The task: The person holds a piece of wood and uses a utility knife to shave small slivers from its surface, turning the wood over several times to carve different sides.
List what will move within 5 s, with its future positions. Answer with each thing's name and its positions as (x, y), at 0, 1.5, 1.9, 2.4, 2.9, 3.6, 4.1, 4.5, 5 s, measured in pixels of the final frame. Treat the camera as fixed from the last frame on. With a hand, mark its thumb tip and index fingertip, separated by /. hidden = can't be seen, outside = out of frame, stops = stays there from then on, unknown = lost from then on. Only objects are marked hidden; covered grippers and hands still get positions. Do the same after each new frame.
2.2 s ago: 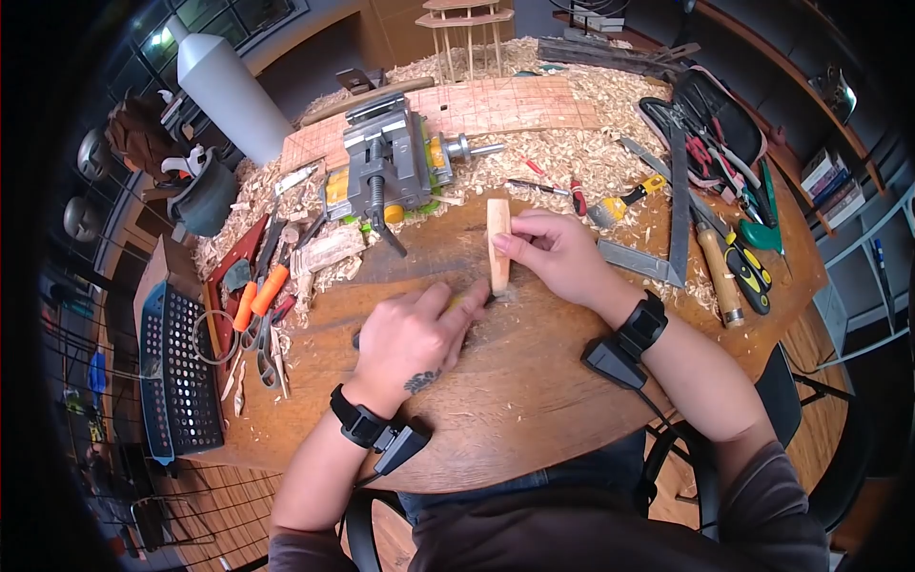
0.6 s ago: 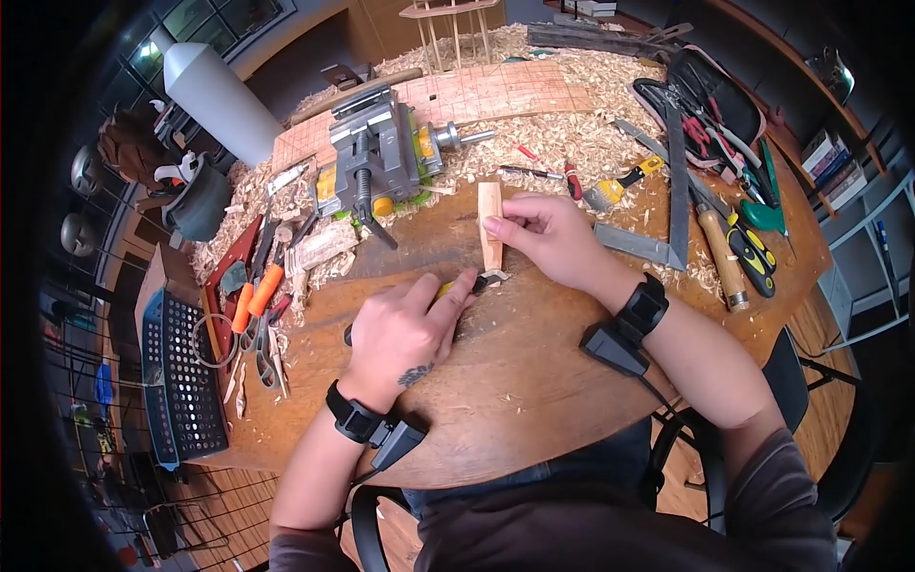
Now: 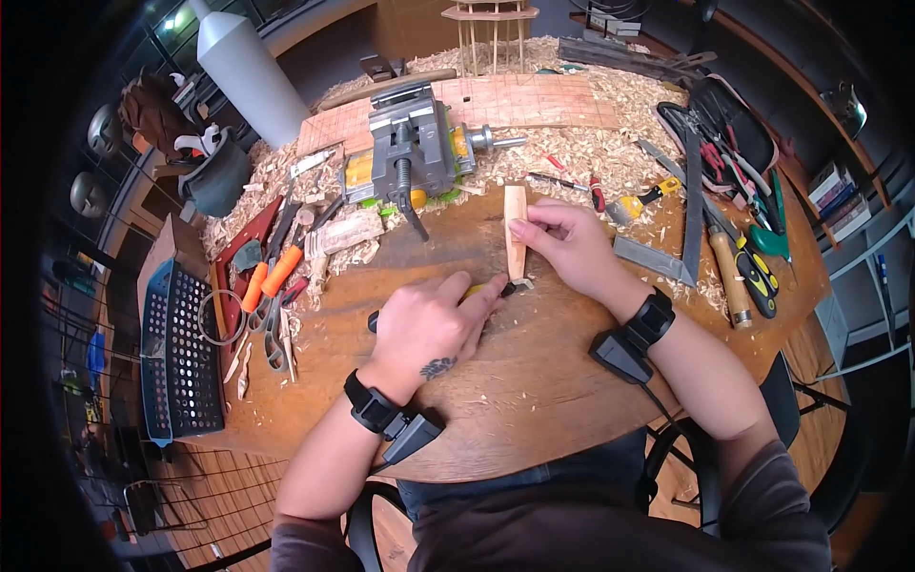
left hand: (491, 306)/(501, 280) (500, 308)/(504, 278) (483, 306)/(491, 280) (486, 290)/(494, 262) (491, 306)/(507, 277) (495, 301)/(509, 271) (489, 294)/(498, 266) (489, 297)/(500, 266) (494, 306)/(505, 277)

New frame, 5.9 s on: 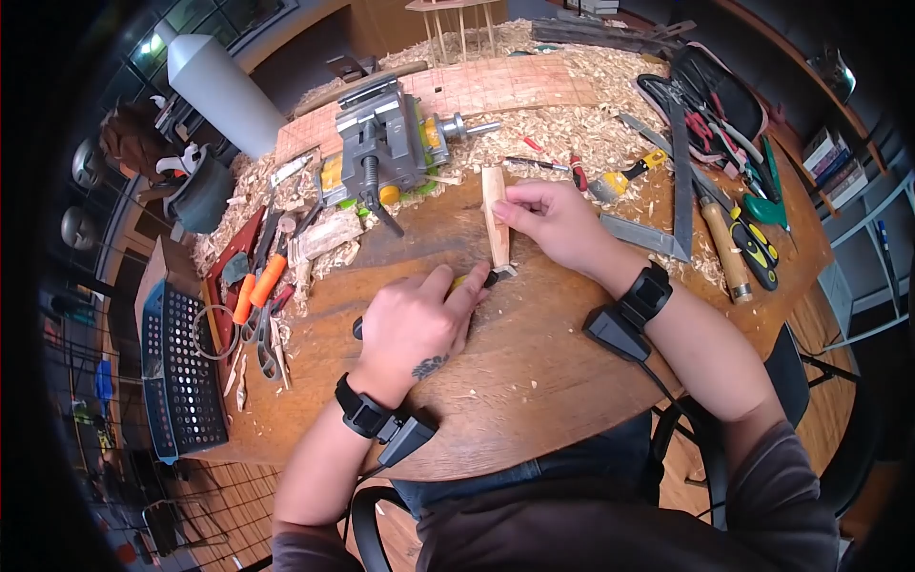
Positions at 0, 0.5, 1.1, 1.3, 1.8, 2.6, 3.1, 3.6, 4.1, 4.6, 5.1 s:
left hand: (475, 295)/(486, 266) (470, 282)/(477, 252) (470, 286)/(482, 253) (474, 296)/(488, 267) (469, 280)/(477, 248) (476, 293)/(489, 264) (473, 297)/(487, 267) (469, 289)/(480, 259) (466, 280)/(475, 248) (469, 286)/(478, 256) (474, 291)/(485, 261)

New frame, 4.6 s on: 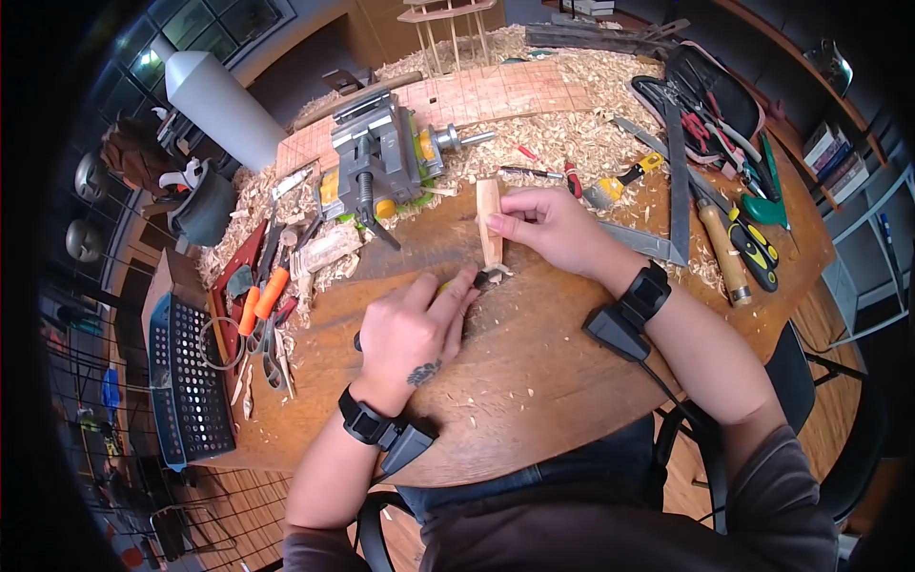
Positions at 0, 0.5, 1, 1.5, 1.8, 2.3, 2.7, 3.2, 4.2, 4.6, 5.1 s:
small tapered wood piece: (490, 227) (489, 228) (482, 231) (478, 232) (478, 232) (478, 229) (480, 231) (482, 232) (473, 230) stops
right hand: (484, 224)/(485, 229) (484, 223)/(484, 229) (475, 226)/(484, 233) (473, 227)/(482, 234) (474, 227)/(478, 230) (475, 229)/(479, 229) (475, 226)/(479, 228) (478, 227)/(482, 228) (465, 231)/(483, 234) stops

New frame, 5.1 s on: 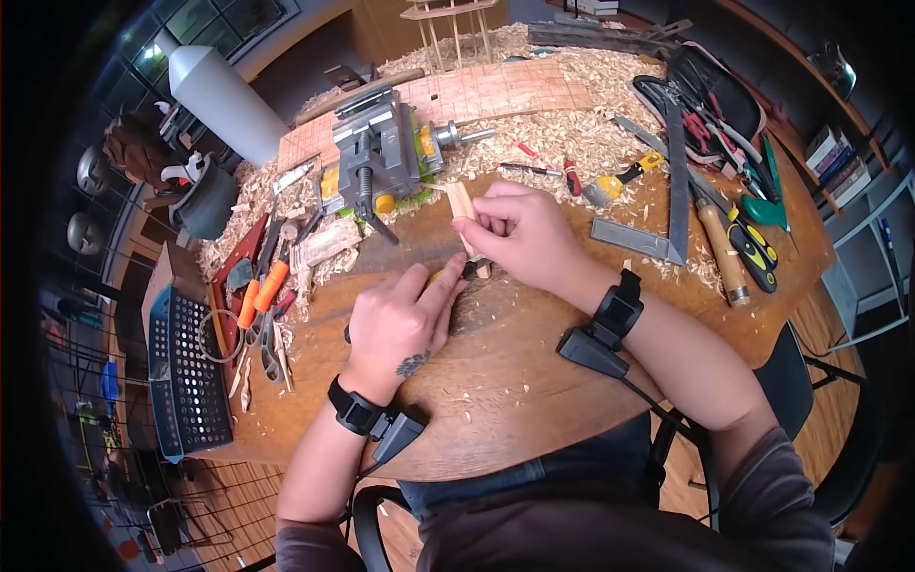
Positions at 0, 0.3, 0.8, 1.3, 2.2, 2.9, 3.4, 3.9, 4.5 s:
left hand: (454, 288)/(464, 257) (460, 298)/(470, 267) (466, 295)/(469, 268) (461, 293)/(468, 260) (462, 294)/(468, 263) (465, 301)/(468, 276) (446, 285)/(447, 260) (452, 286)/(457, 258) (452, 286)/(459, 254)
right hand: (460, 227)/(487, 233) (462, 225)/(489, 232) (469, 230)/(478, 227) (469, 227)/(463, 211) (469, 230)/(466, 214) (452, 235)/(476, 242) (451, 228)/(464, 235) stops

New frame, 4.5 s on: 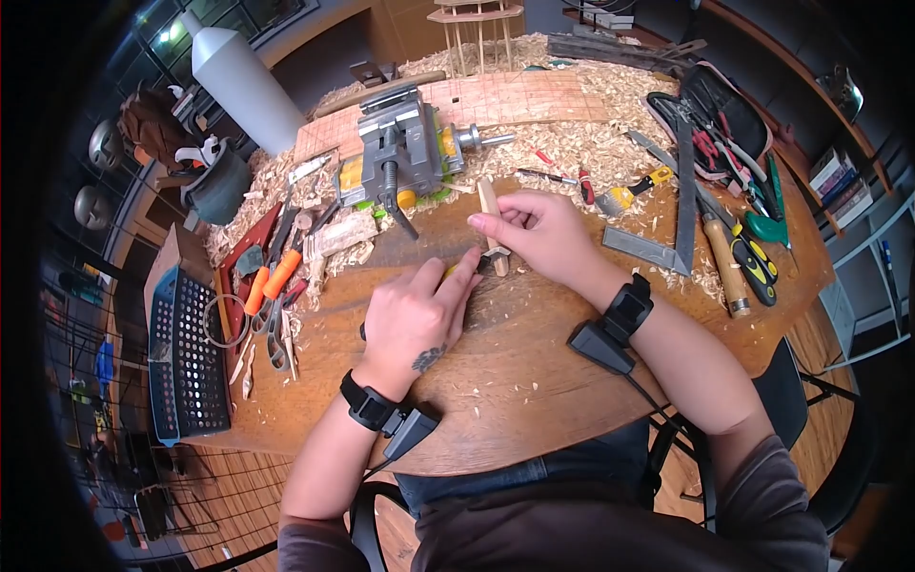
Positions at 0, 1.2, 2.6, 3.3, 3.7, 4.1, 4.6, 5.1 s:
yellow and black utility knife: (448, 273) (441, 273) (459, 287) (458, 289) (438, 276) (451, 285) (452, 276) (459, 291)
left hand: (469, 283)/(479, 252) (468, 278)/(472, 252) (477, 294)/(487, 266) (480, 297)/(487, 270) (468, 281)/(472, 257) (474, 293)/(480, 267) (476, 282)/(483, 253) (480, 301)/(491, 273)

